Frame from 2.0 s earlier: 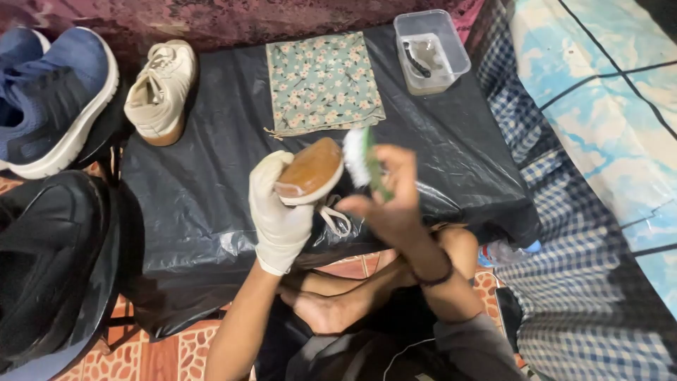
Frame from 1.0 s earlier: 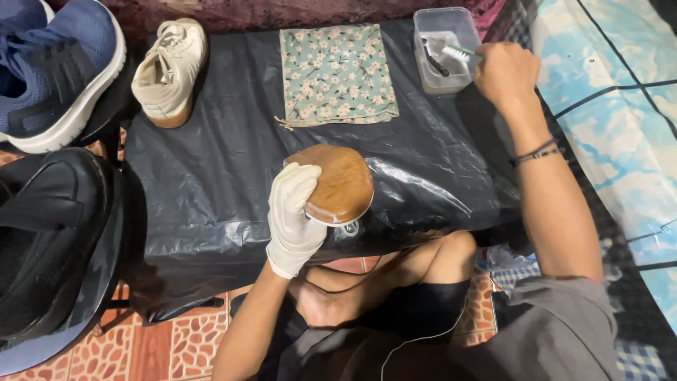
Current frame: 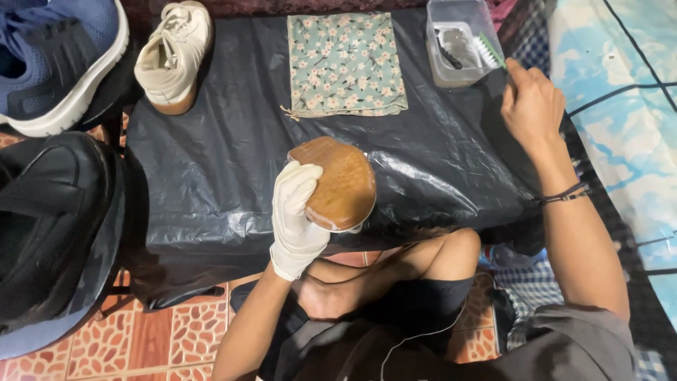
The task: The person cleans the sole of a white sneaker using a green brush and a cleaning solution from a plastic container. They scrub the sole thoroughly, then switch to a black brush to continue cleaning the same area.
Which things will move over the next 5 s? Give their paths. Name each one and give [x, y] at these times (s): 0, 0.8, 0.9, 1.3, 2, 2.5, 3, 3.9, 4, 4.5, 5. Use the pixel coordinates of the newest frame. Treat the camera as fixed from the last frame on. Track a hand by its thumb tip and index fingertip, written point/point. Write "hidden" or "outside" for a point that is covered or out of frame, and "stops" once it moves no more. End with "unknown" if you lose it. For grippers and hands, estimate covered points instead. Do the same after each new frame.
white sneaker with gum sole: [337, 183] [340, 188] [341, 189] [343, 189] [348, 188] [333, 180] [320, 183] [308, 200] [310, 199] [304, 200] [300, 201]
green scrub brush: [491, 53] [498, 57] [514, 38] [496, 52] [498, 55] [399, 200] [343, 238] [346, 217] [339, 242] [334, 249] [333, 251]
left hand: [340, 201]/[316, 186] [340, 205]/[321, 192] [343, 209]/[320, 192] [345, 210]/[321, 192] [347, 206]/[329, 192] [355, 203]/[312, 180] [334, 206]/[316, 187] [333, 230]/[322, 195] [334, 241]/[319, 196] [322, 242]/[307, 197] [317, 251]/[301, 202]
right hand: [514, 86]/[511, 63] [520, 92]/[517, 64] [526, 90]/[525, 54] [519, 93]/[515, 57] [518, 90]/[515, 63] [428, 237]/[425, 206] [384, 259]/[381, 253] [384, 240]/[364, 217] [387, 247]/[358, 243] [383, 245]/[350, 249] [370, 258]/[352, 249]

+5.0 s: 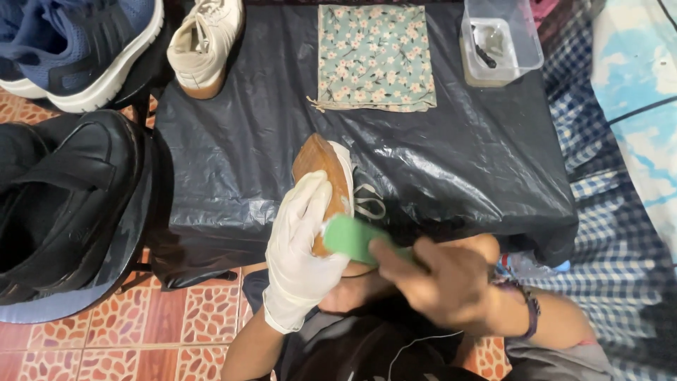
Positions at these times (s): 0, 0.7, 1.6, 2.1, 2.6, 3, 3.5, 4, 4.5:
white sneaker with gum sole: [327, 187] [323, 191] [327, 195] [331, 187] [328, 186] [329, 191] [330, 191] [327, 194] [317, 209]
green scrub brush: [358, 239] [353, 241] [341, 287] [344, 274] [345, 267] [341, 281] [360, 227] [351, 229] [342, 257]
left hand: [340, 238]/[329, 188] [343, 239]/[324, 193] [345, 237]/[325, 200] [352, 228]/[329, 192] [353, 235]/[326, 200] [353, 236]/[326, 204] [353, 240]/[335, 212] [345, 245]/[326, 221] [330, 273]/[316, 248]
right hand: [394, 249]/[378, 239] [390, 242]/[368, 241] [377, 299]/[353, 282] [386, 279]/[358, 263] [384, 298]/[353, 278] [382, 296]/[356, 277] [401, 240]/[378, 232] [393, 243]/[374, 225] [377, 266]/[360, 251]

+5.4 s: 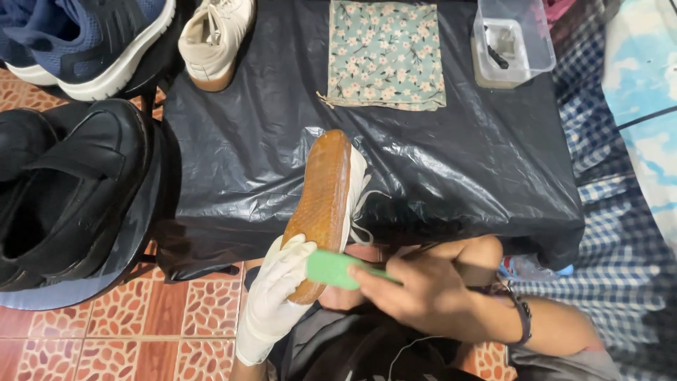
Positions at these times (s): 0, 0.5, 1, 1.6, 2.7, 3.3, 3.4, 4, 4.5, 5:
white sneaker with gum sole: [323, 210] [329, 217] [333, 210] [342, 207] [347, 215] [348, 214] [347, 215] [348, 214] [348, 217] [342, 219]
green scrub brush: [341, 270] [363, 165] [353, 245] [340, 282] [393, 139] [399, 136] [385, 157] [365, 180] [380, 170] [388, 160]
left hand: [322, 287]/[315, 265] [328, 289]/[327, 273] [327, 276]/[318, 263] [340, 277]/[288, 229] [342, 279]/[299, 230] [345, 275]/[305, 226] [346, 275]/[316, 227] [345, 278]/[305, 228] [346, 281]/[310, 231] [343, 277]/[318, 236]
right hand: [369, 280]/[356, 265] [388, 187]/[381, 167] [388, 260]/[376, 248] [368, 290]/[352, 274] [409, 157]/[407, 134] [415, 152]/[414, 133] [402, 180]/[395, 158] [392, 217]/[382, 195] [402, 198]/[391, 163] [406, 186]/[402, 163]

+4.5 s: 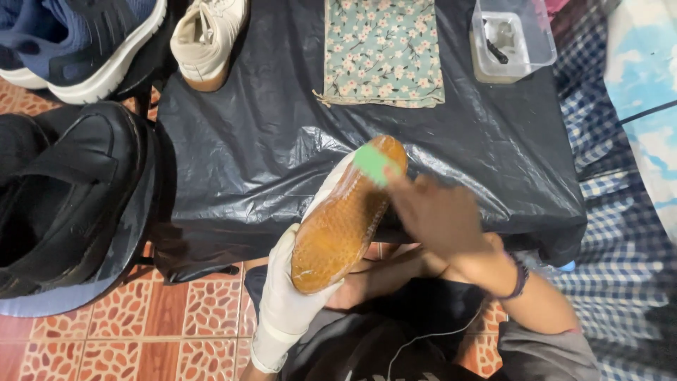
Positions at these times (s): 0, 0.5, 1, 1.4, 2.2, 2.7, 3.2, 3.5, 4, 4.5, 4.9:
white sneaker with gum sole: [345, 215] [338, 217] [337, 214] [337, 212] [336, 211] [334, 209] [333, 208] [336, 208] [331, 207] stops
green scrub brush: [377, 166] [384, 155] [376, 163] [394, 142] [430, 152] [523, 34] [535, 27] [537, 44] [556, 27] [552, 40] [552, 39]
left hand: [344, 280]/[306, 230] [341, 276]/[314, 235] [340, 276]/[314, 235] [338, 273]/[311, 235] [335, 274]/[308, 237] [331, 278]/[289, 231] [328, 278]/[288, 229] [332, 276]/[299, 233] [324, 278]/[277, 230] [313, 278]/[271, 221] [269, 216]/[301, 206]
right hand: [399, 194]/[387, 159] [403, 181]/[399, 158] [401, 193]/[397, 172] [413, 163]/[410, 142] [457, 184]/[448, 149] [549, 42]/[545, 31] [554, 37]/[558, 31] [560, 61]/[561, 50] [568, 58]/[575, 41] [566, 73]/[569, 54] [567, 75]/[570, 55]

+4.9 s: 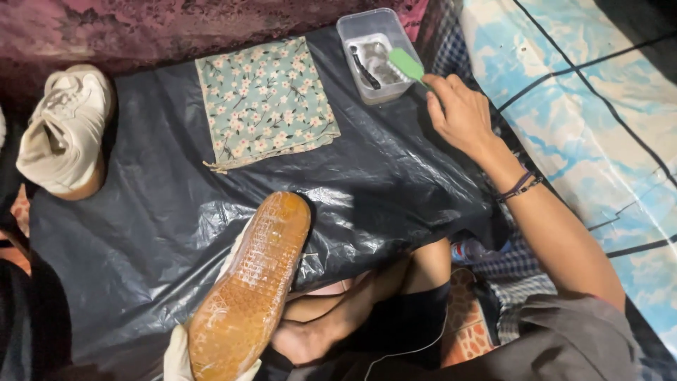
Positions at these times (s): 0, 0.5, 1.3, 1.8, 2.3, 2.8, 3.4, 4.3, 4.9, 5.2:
white sneaker with gum sole: [250, 287] [254, 283] [262, 286] [264, 285] [265, 286] [266, 285] [264, 283] [270, 282] stops
green scrub brush: [408, 67] [413, 67] [312, 201] [304, 197] [296, 214] [300, 231] [297, 214] [270, 284] [271, 298] [313, 213]
left hand: [182, 327]/[220, 298] [255, 342]/[190, 317] [263, 353]/[208, 319] [268, 360]/[206, 325] [268, 360]/[210, 326] [271, 361]/[209, 329] [271, 360]/[210, 327] [274, 360]/[215, 326] [278, 363]/[224, 325] [282, 360]/[226, 328]
right hand: [432, 95]/[428, 77] [438, 99]/[432, 80] [346, 220]/[329, 201] [337, 217]/[320, 199] [328, 238]/[311, 216] [335, 251]/[316, 229] [331, 233]/[312, 215] [316, 292]/[277, 277] [312, 308]/[279, 296] [346, 243]/[328, 218]

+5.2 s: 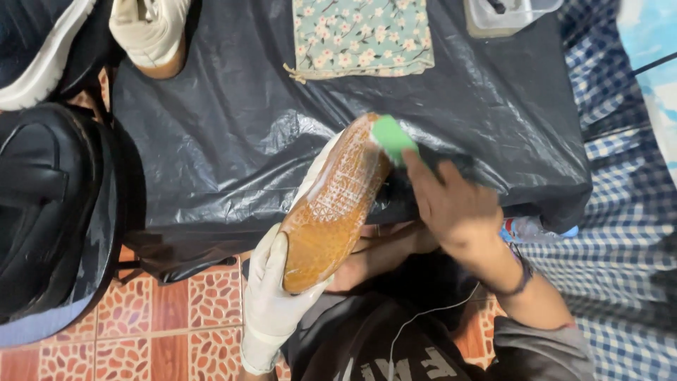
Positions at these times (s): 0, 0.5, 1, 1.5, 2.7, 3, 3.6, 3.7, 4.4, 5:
green scrub brush: [395, 140] [348, 232] [382, 140] [392, 137] [376, 159] [365, 120] [364, 186] [375, 157] [354, 197] [316, 264]
right hand: [422, 180]/[411, 149] [379, 249]/[352, 229] [412, 187]/[394, 148] [414, 172]/[405, 140] [411, 201]/[392, 154] [393, 159]/[367, 122] [397, 210]/[364, 171] [412, 199]/[379, 147] [403, 202]/[357, 174] [343, 280]/[314, 256]

